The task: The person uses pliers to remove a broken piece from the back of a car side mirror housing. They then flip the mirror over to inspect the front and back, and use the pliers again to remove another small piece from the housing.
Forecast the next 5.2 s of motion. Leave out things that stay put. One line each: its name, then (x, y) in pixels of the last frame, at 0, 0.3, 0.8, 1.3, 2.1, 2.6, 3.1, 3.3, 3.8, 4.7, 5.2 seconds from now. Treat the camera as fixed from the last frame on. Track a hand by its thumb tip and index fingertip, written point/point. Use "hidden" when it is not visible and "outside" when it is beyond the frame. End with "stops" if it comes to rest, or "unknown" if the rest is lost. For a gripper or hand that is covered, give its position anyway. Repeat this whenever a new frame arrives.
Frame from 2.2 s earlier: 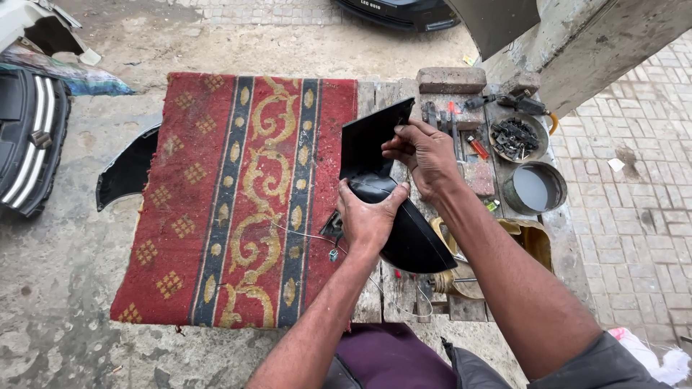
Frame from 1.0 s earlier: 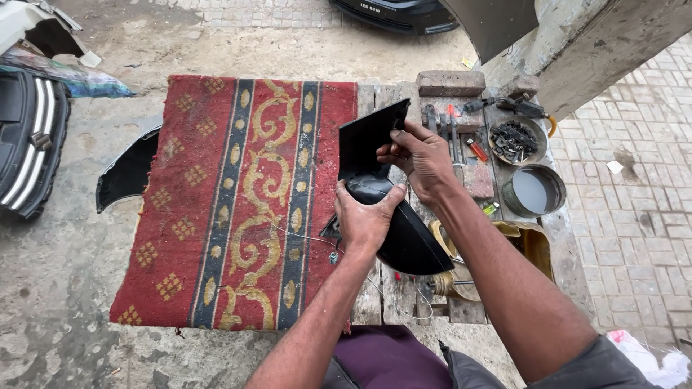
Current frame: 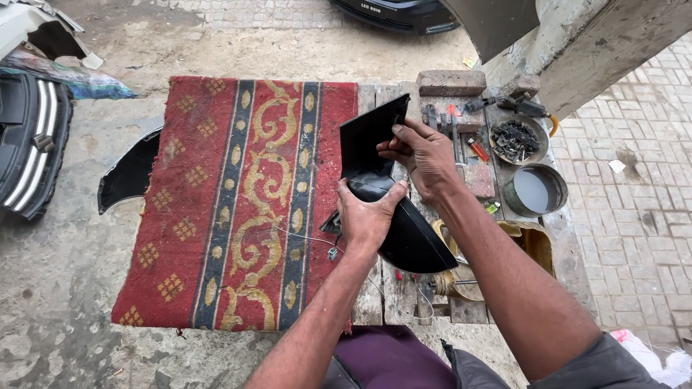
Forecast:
black car side mirror: (386, 189) (386, 190) (379, 192) (375, 198) (375, 199) (376, 200) (378, 202) (378, 201) (377, 202) (380, 204) (383, 209)
small gray piece of sandpaper: (397, 124) (399, 130) (407, 148) (397, 116) (412, 119) (418, 121) (422, 125) (423, 125) (427, 130) (414, 127) (418, 131)
left hand: (406, 187)/(346, 180) (407, 188)/(347, 180) (400, 188)/(345, 180) (398, 193)/(349, 184) (396, 196)/(335, 186) (396, 196)/(336, 183) (402, 198)/(340, 183) (402, 199)/(340, 184) (397, 201)/(341, 187) stops
right hand: (393, 129)/(393, 119) (395, 135)/(397, 122) (420, 139)/(414, 135) (388, 119)/(397, 112) (411, 121)/(410, 118) (414, 125)/(414, 122) (420, 126)/(423, 125) (422, 125)/(426, 129) (429, 126)/(428, 131) (415, 129)/(414, 131) (419, 131)/(421, 134)

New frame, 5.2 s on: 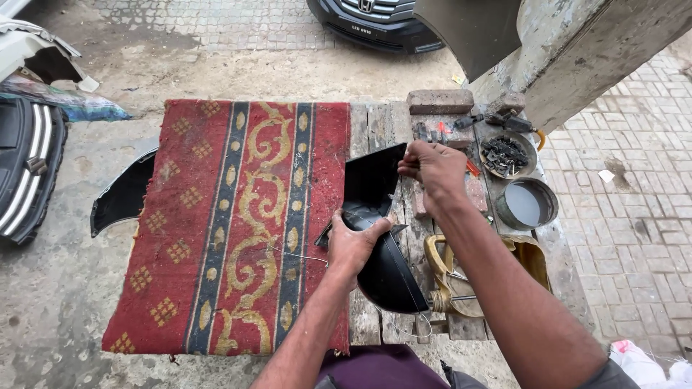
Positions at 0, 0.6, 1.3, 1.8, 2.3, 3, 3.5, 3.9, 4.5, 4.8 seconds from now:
black car side mirror: (376, 227) (374, 227) (371, 249) (383, 193) (362, 192) (375, 189) (381, 192) (379, 198) (382, 202) (382, 194)
left hand: (393, 223)/(342, 211) (390, 213)/(355, 206) (339, 233)/(358, 216) (331, 210)/(347, 198) (309, 205)/(309, 204) (314, 210)/(309, 211) (381, 203)/(375, 171) (392, 208)/(391, 172) (396, 213)/(394, 175) (375, 210)/(376, 174)
right hand: (410, 150)/(411, 153) (414, 183)/(419, 169) (395, 195)/(403, 178) (405, 179)/(427, 166) (396, 197)/(443, 154) (419, 191)/(426, 185) (411, 203)/(421, 191) (430, 206)/(428, 192) (427, 207)/(420, 191) (411, 205)/(416, 191)

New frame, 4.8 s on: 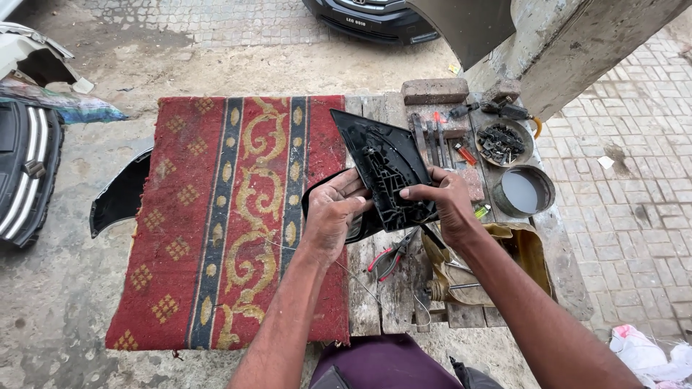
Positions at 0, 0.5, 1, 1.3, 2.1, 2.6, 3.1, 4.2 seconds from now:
black car side mirror: (376, 184) (372, 185) (369, 189) (369, 195) (368, 194) (360, 191) (358, 188) (358, 194)
left hand: (370, 200)/(369, 164) (366, 190)/(361, 170) (360, 192)/(357, 176) (355, 191)/(356, 179) (350, 190)/(352, 186) (339, 185)/(343, 185) (341, 183)/(342, 185) (321, 169)/(346, 183)
right hand: (406, 194)/(411, 180) (389, 200)/(401, 178) (386, 207)/(398, 186) (394, 204)/(405, 186) (402, 203)/(408, 171) (381, 209)/(409, 157) (373, 230)/(403, 155) (381, 230)/(404, 162)

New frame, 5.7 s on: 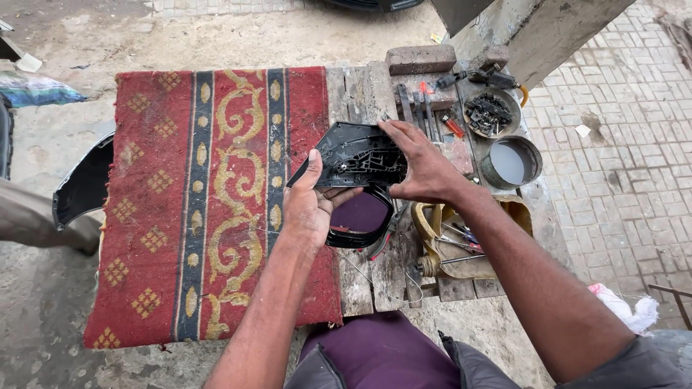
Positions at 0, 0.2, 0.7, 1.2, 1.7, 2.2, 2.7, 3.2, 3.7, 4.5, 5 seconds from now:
black car side mirror: (355, 178) (355, 180) (340, 171) (341, 165) (342, 160) (355, 162) (355, 166) (352, 167) (351, 171) (363, 163) (368, 169)
left hand: (318, 153)/(328, 159) (315, 152)/(328, 158) (289, 162)/(310, 166) (289, 158)/(309, 159) (294, 158)/(311, 155) (317, 150)/(326, 151) (319, 152)/(326, 151) (301, 144)/(319, 152) (302, 142)/(322, 151) (319, 145)/(343, 143) (344, 170)/(353, 168)
right hand: (398, 190)/(380, 124) (396, 186)/(379, 126) (397, 202)/(398, 171) (392, 195)/(401, 172) (397, 191)/(402, 170) (388, 181)/(407, 130) (395, 181)/(412, 125) (376, 191)/(413, 119) (372, 187)/(401, 115) (393, 168)/(405, 99) (386, 169)/(390, 99)

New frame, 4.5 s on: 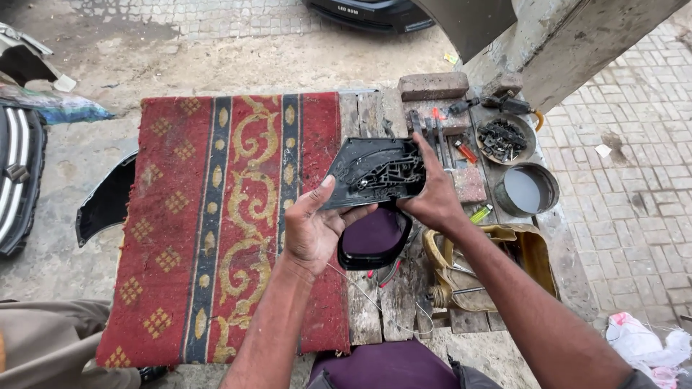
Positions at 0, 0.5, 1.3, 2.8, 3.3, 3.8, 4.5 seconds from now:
black car side mirror: (373, 194) (377, 201) (329, 212) (330, 186) (325, 184) (329, 183) (338, 176)
red-handled pliers: (389, 271) (389, 271) (388, 262) (473, 131) (464, 113) stops
left hand: (329, 179)/(353, 175) (353, 204)/(362, 200) (319, 215)/(313, 216) (326, 180)/(307, 190) (324, 163)/(305, 173) (331, 168)/(317, 176) (351, 157)/(333, 171)
right hand: (403, 199)/(416, 131) (396, 200)/(400, 131) (392, 248)/(390, 238) (484, 148)/(462, 128) (475, 125)/(463, 119) (472, 128)/(463, 122) (470, 128)/(466, 125)

